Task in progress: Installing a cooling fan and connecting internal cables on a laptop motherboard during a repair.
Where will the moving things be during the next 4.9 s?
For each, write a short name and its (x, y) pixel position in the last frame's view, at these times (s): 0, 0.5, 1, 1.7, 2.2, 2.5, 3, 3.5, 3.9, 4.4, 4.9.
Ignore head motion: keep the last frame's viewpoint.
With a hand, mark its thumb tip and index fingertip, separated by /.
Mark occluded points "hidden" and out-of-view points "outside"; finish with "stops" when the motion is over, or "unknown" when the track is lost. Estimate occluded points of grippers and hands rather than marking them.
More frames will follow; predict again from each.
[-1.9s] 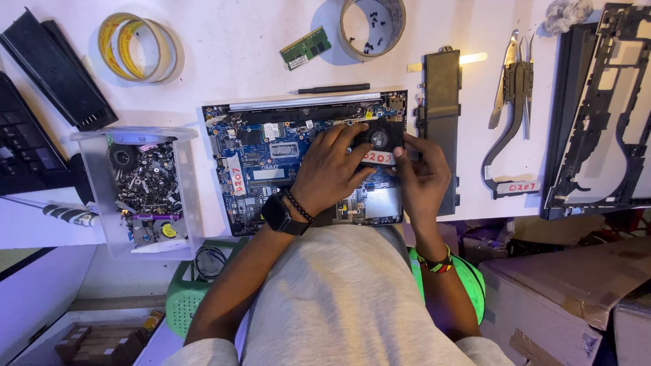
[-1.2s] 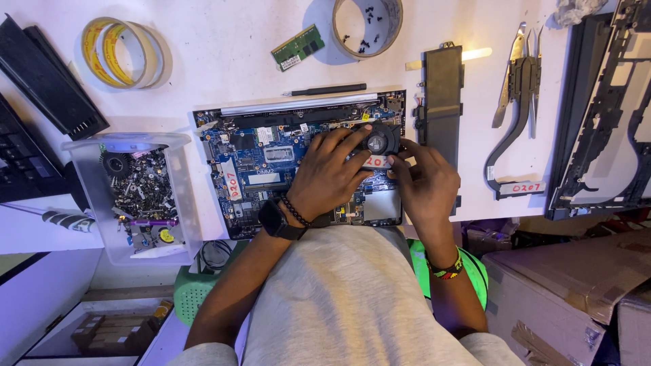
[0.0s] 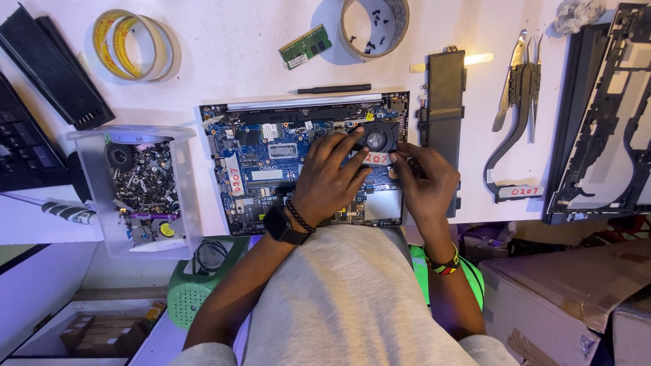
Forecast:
left hand: (372, 166)/(369, 148) (371, 171)/(367, 161) (366, 170)/(367, 154) (361, 168)/(361, 160) (360, 168)/(363, 154) (362, 170)/(364, 153) (360, 169)/(364, 157) (348, 160)/(359, 152) (346, 153)/(359, 152) (375, 171)/(378, 152) (374, 169)/(378, 153)
right hand: (392, 152)/(399, 145) (391, 151)/(395, 143) (384, 168)/(394, 146) (377, 165)/(392, 142) (376, 165)/(390, 146) (378, 164)/(393, 147) (375, 166)/(392, 141) (383, 166)/(395, 150) (385, 174)/(394, 160) (391, 169)/(395, 160) (393, 169)/(398, 160)

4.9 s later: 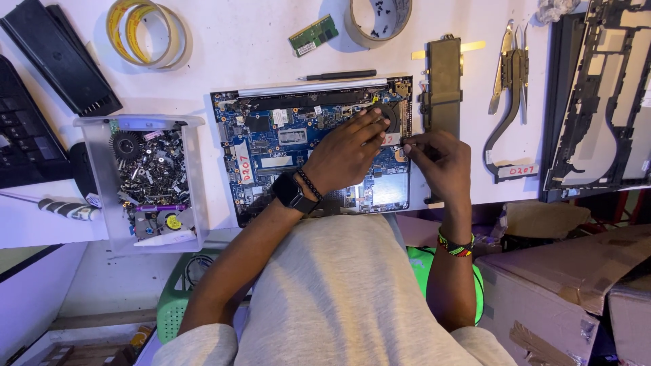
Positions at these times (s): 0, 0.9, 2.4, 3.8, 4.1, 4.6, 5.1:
black cooling fan with white label: (388, 123) (383, 125) (378, 126) stops
left hand: (384, 150)/(387, 135) (383, 149)/(373, 121) (363, 142)/(363, 135) (358, 142)/(357, 135) stops
right hand: (403, 148)/(407, 140) (400, 145)/(405, 146) (387, 146)/(401, 142) (388, 142)/(401, 135) (389, 139)/(401, 129) (388, 146)/(405, 131) (383, 145)/(400, 132)

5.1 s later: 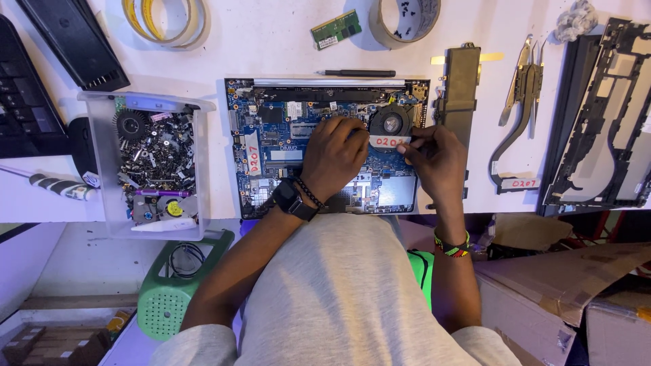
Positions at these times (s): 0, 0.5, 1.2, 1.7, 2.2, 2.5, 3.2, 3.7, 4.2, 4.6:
left hand: (371, 138)/(368, 133) (371, 140)/(368, 134) (393, 151)/(396, 129) (396, 151)/(395, 134) (386, 151)/(390, 140) (383, 155)/(389, 146) (375, 148)/(371, 130) (365, 142)/(366, 132) (366, 139)/(367, 131) (361, 135)/(364, 130)
right hand: (397, 147)/(415, 135) (400, 149)/(415, 138) (418, 156)/(417, 147) (402, 140)/(416, 137) (408, 139)/(415, 143) (410, 144)/(427, 137) (421, 135)/(428, 127) (407, 135)/(418, 127) (405, 131)/(419, 126) (405, 128)/(419, 124)

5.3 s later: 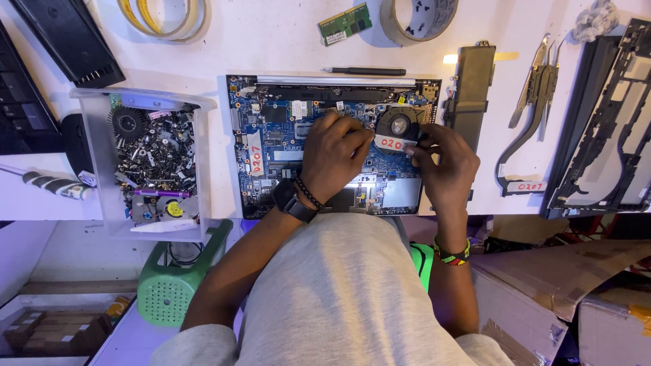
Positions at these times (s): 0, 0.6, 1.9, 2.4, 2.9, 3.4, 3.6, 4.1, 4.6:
black cooling fan with white label: (398, 129) (398, 129) (399, 136) (399, 137) (397, 136) (394, 137) (394, 137) (394, 141) (395, 149)
left hand: (373, 137)/(372, 136) (376, 139)/(373, 135) (375, 150)/(370, 143) (361, 174)/(363, 161) (352, 172)/(359, 165) (348, 173)/(357, 166) (346, 174)/(357, 168) (347, 176)/(354, 170) (376, 121)/(376, 112)
right hand: (408, 145)/(424, 126) (412, 145)/(425, 128) (404, 163)/(421, 146) (406, 162)/(420, 160) (394, 164)/(419, 145) (378, 155)/(400, 123) (374, 161)/(403, 119) (377, 164)/(406, 122) (393, 149)/(413, 129)

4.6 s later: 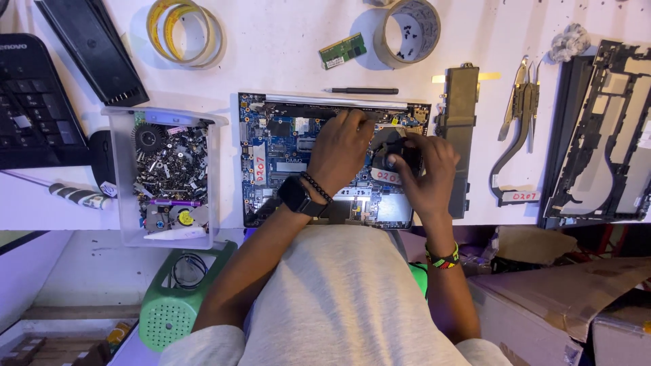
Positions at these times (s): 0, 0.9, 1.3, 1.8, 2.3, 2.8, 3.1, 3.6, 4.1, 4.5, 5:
left hand: (373, 134)/(372, 125) (369, 126)/(368, 125) stops
right hand: (389, 158)/(406, 140) (376, 134)/(379, 127) (375, 130)/(380, 129) (375, 135)/(383, 130) (375, 131)/(382, 129) (372, 131)/(378, 129) (374, 129)/(378, 128) (380, 128)/(385, 127) (379, 135)/(377, 131) (379, 132)/(378, 129) (387, 127)/(384, 127)

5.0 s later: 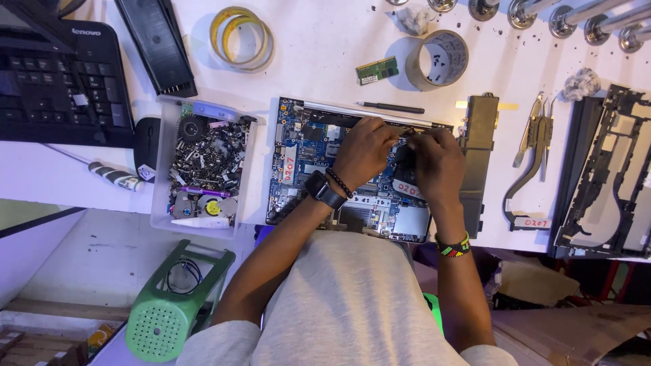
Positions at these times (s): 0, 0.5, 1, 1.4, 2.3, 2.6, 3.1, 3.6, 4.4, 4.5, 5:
left hand: (394, 139)/(396, 139) (395, 139)/(395, 139) (390, 141)/(391, 140) (388, 141)/(392, 139) (400, 156)/(401, 148) (406, 185)/(402, 177) (403, 193)/(401, 178) (394, 183)/(399, 175) (401, 179)/(399, 168) (402, 180)/(400, 169) (403, 179)/(403, 164)
right hand: (413, 141)/(411, 140) (410, 147)/(407, 150) (411, 145)/(406, 146) (412, 151)/(404, 145) (415, 130)/(424, 120) (427, 146)/(417, 137) (406, 199)/(425, 167) (408, 185)/(427, 154) (410, 181)/(426, 173) (414, 181)/(424, 176) (423, 182)/(433, 177)

